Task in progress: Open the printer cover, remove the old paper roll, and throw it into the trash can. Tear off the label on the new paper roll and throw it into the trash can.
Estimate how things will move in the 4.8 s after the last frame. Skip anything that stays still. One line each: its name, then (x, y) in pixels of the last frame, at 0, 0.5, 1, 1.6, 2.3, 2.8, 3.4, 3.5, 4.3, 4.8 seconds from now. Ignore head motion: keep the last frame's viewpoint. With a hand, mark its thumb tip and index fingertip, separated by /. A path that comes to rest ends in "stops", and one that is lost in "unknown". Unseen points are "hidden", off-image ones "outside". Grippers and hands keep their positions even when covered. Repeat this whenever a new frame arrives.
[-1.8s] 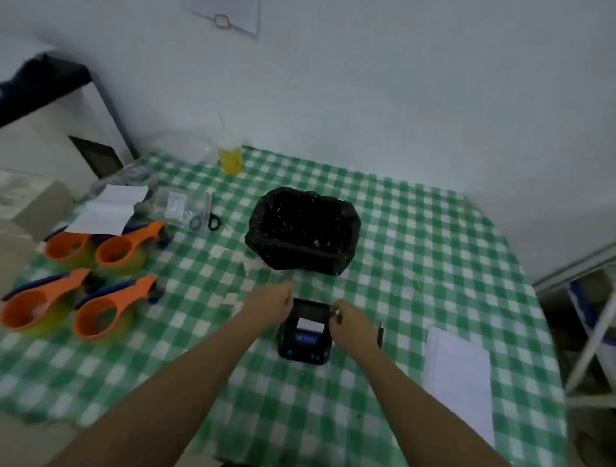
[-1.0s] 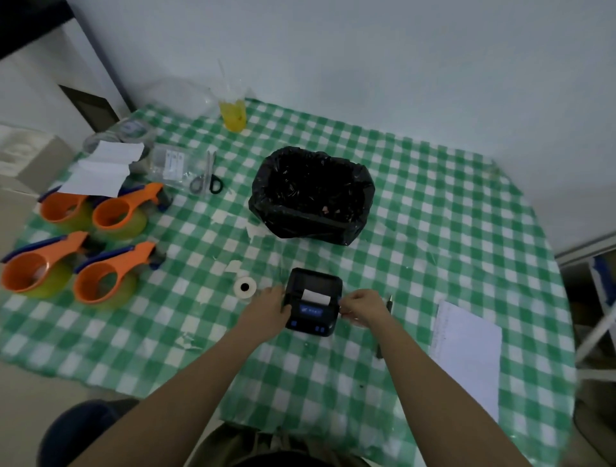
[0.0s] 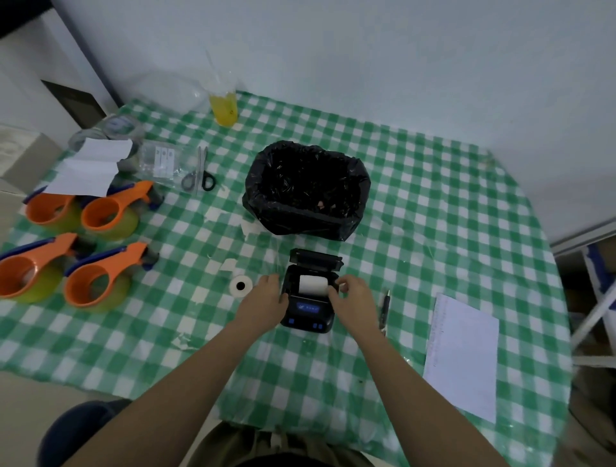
nearly used-up white paper roll: (313, 285) (308, 273) (312, 161) (322, 193) stops
full white paper roll: (241, 286) hidden hidden (228, 267) (289, 254) (305, 256) (314, 264) (315, 266) (311, 268) (310, 267)
small red-bordered sticker: hidden hidden hidden hidden (291, 246) (306, 243) stops
left hand: (286, 293)/(277, 281) (274, 279)/(271, 264) (252, 259)/(250, 248) (245, 299)/(245, 275) (290, 255)/(293, 237) (294, 244)/(301, 238) (309, 250)/(304, 250) (309, 251)/(305, 252) (309, 256)/(307, 252) (303, 251)/(304, 249)
right hand: (329, 287)/(336, 283) (319, 274)/(324, 279) (313, 172)/(315, 169) (298, 253)/(291, 250) (304, 253)/(296, 239) (319, 242)/(311, 237) (325, 235)/(316, 243) stops

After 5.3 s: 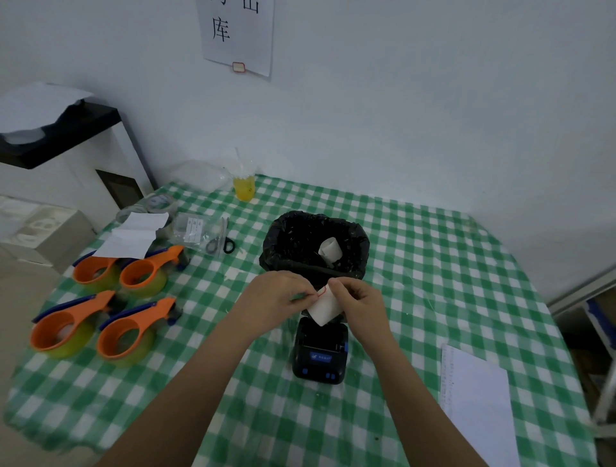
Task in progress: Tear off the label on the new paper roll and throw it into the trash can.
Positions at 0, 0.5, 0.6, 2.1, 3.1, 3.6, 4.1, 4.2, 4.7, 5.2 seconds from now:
full white paper roll: (324, 306) (326, 306) (326, 304) (324, 308) (320, 302) (317, 304) (316, 306) (316, 308) (320, 310) (327, 286)
left hand: (317, 295)/(318, 294) (323, 292)/(318, 296) (320, 291)/(317, 294) (315, 292)/(315, 295) (314, 282)/(316, 285) (311, 283)/(312, 286) (310, 284)/(312, 290) (311, 284)/(312, 292) (313, 279)/(316, 286) (319, 265)/(331, 273)
right hand: (330, 280)/(323, 288) (331, 279)/(324, 288) (331, 278)/(323, 287) (331, 284)/(321, 291) (330, 285)/(320, 287) (328, 290)/(318, 288) (325, 297)/(317, 287) (325, 297)/(318, 289) (329, 305)/(321, 295) (336, 296)/(334, 277)

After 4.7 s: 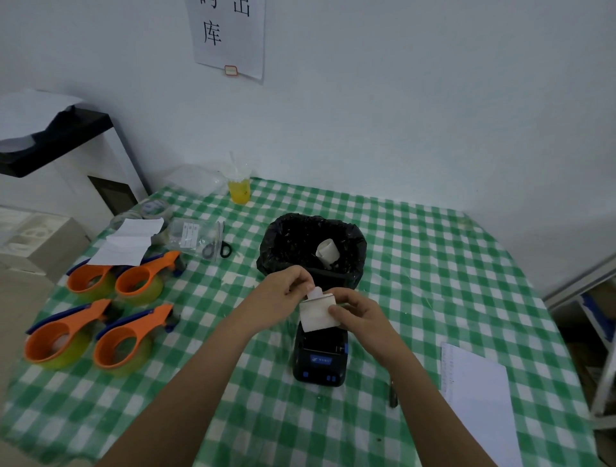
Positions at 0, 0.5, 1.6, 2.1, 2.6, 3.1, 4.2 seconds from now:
full white paper roll: (319, 313) (325, 289) (328, 263) (322, 265) (320, 266) (322, 267) (331, 272)
small red-bordered sticker: (315, 293) (327, 284) (333, 273) (329, 274) (328, 275) (330, 276) (337, 279)
left hand: (312, 282)/(314, 289) (317, 268)/(329, 275) (330, 267)/(331, 247) (323, 267)/(320, 248) (322, 270)/(320, 250) (326, 269)/(324, 250) (323, 271)/(323, 257)
right hand: (328, 308)/(320, 298) (335, 299)/(332, 280) (339, 271)/(341, 271) (335, 271)/(338, 267) (336, 272)/(333, 271) (339, 271)/(338, 276) (350, 276)/(345, 275)

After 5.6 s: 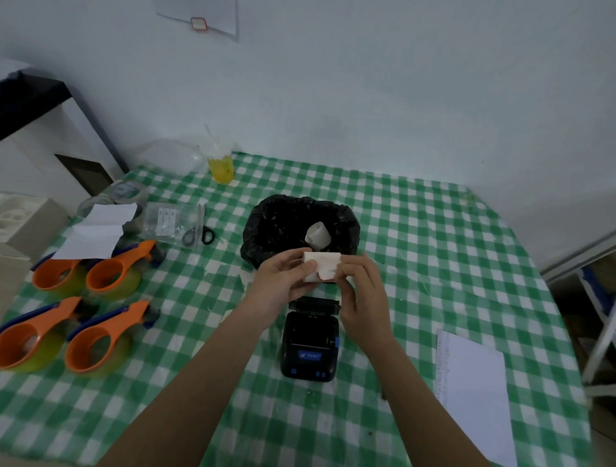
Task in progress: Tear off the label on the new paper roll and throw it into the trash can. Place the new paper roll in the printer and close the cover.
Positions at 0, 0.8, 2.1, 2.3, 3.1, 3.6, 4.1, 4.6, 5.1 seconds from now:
full white paper roll: (321, 266) (290, 245) (309, 297) (307, 304) (316, 328) (313, 330) (309, 328) (310, 333) (306, 342)
small red-bordered sticker: (330, 275) (316, 231) stops
left hand: (314, 263)/(316, 251) (285, 243)/(281, 237) (327, 322)/(309, 280) (321, 320)/(310, 287) (300, 333)/(304, 320) (292, 327)/(304, 325) (280, 307)/(292, 299) (287, 318)/(304, 306) (286, 335)/(298, 324)
right hand: (343, 274)/(338, 274) (319, 225)/(322, 227) (315, 303)/(320, 296) (331, 322)/(317, 309) (317, 336)/(323, 312) (317, 342)/(322, 331) (317, 340)/(317, 339) (317, 347)/(316, 348) (318, 345)/(318, 343)

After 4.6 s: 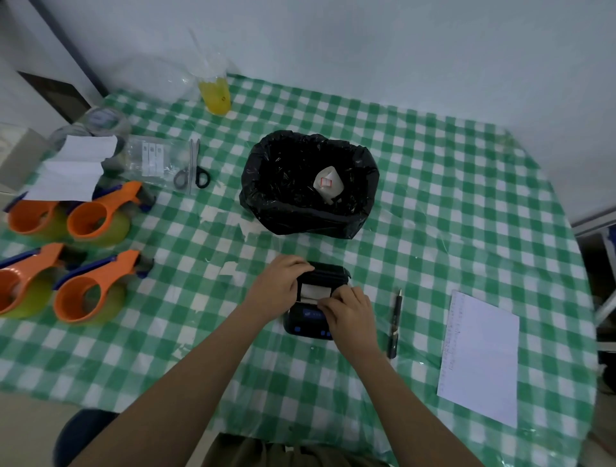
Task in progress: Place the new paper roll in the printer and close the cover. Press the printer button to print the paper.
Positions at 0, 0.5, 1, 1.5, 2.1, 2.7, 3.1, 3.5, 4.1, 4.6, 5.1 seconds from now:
left hand: (291, 276)/(310, 263) (290, 293)/(304, 281) (305, 289)/(297, 277) (288, 295)/(286, 293) (297, 330)/(295, 301) (298, 330)/(298, 304) stops
right hand: (323, 306)/(323, 307) (325, 304)/(325, 302) (331, 292)/(352, 298) (340, 295)/(346, 304) (335, 338)/(349, 299) (333, 338)/(345, 308) stops

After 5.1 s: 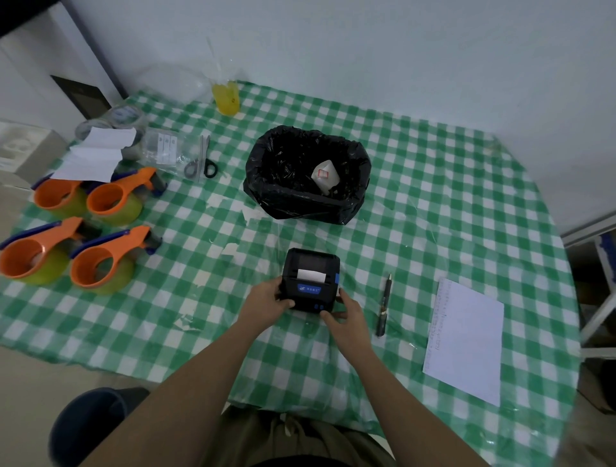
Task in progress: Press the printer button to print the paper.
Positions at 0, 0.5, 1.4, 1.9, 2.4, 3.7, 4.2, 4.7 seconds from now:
left hand: (291, 304)/(293, 282) (291, 304)/(293, 283) (283, 300)/(284, 279) (280, 296)/(282, 276) (279, 294)/(280, 274) (278, 289)/(273, 273) (274, 282)/(273, 272) (276, 280)/(275, 269)
right hand: (322, 311)/(339, 285) (320, 310)/(337, 283) (322, 309)/(329, 289) (321, 307)/(326, 295) (323, 307)/(327, 296) (334, 295)/(341, 290) (335, 293)/(337, 291) (333, 291)/(335, 289)

